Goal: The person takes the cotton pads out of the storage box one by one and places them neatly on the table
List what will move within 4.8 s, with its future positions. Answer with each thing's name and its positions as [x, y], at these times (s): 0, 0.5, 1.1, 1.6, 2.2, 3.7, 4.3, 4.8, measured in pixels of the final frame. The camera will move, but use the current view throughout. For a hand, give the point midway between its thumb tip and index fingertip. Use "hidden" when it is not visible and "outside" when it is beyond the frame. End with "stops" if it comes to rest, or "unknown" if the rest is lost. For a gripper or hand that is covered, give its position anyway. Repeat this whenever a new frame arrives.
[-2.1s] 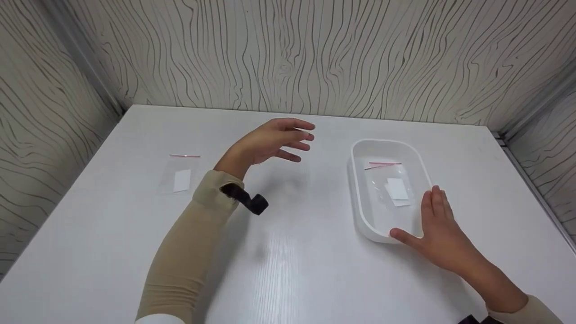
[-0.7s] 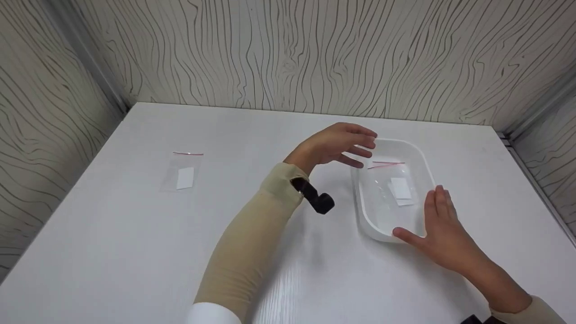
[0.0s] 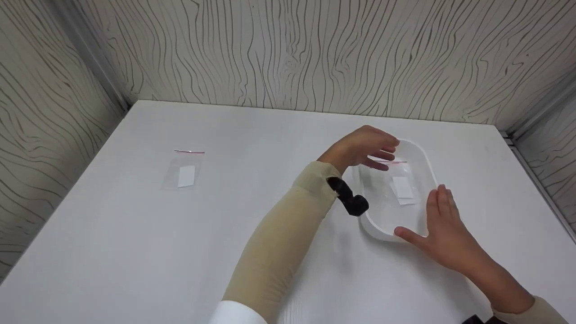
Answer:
left hand: [404, 152] [408, 160] [405, 172] [405, 173] [398, 170] [393, 184] unknown

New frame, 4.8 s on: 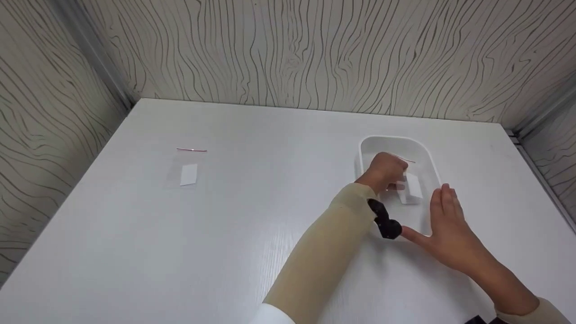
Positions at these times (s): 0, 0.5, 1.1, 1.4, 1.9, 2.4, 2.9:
cotton pad in clear zip bag: [411, 182] [413, 179] [417, 178] [418, 177] [418, 173] [411, 166] hidden
left hand: [413, 178] [414, 176] [419, 175] [419, 174] [419, 170] [412, 164] unknown

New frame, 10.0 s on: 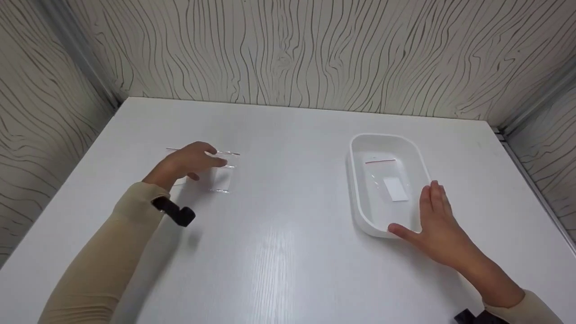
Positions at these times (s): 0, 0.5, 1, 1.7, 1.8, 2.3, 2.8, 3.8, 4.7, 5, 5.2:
left hand: [228, 166] [229, 162] [233, 156] [241, 149] [242, 148] [256, 146] [274, 145] [307, 146] [338, 145] [351, 145] unknown

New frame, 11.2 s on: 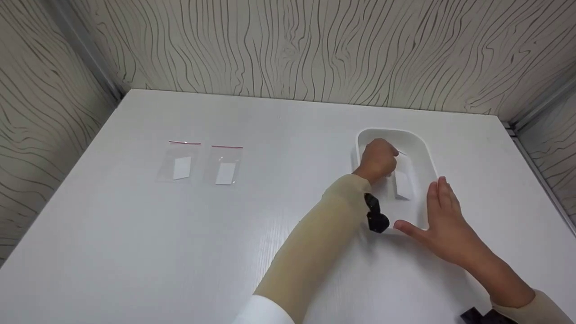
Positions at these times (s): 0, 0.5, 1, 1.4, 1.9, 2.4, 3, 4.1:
cotton pad in clear zip bag: hidden hidden hidden [406, 170] [406, 166] [408, 160] [404, 153] [388, 149]

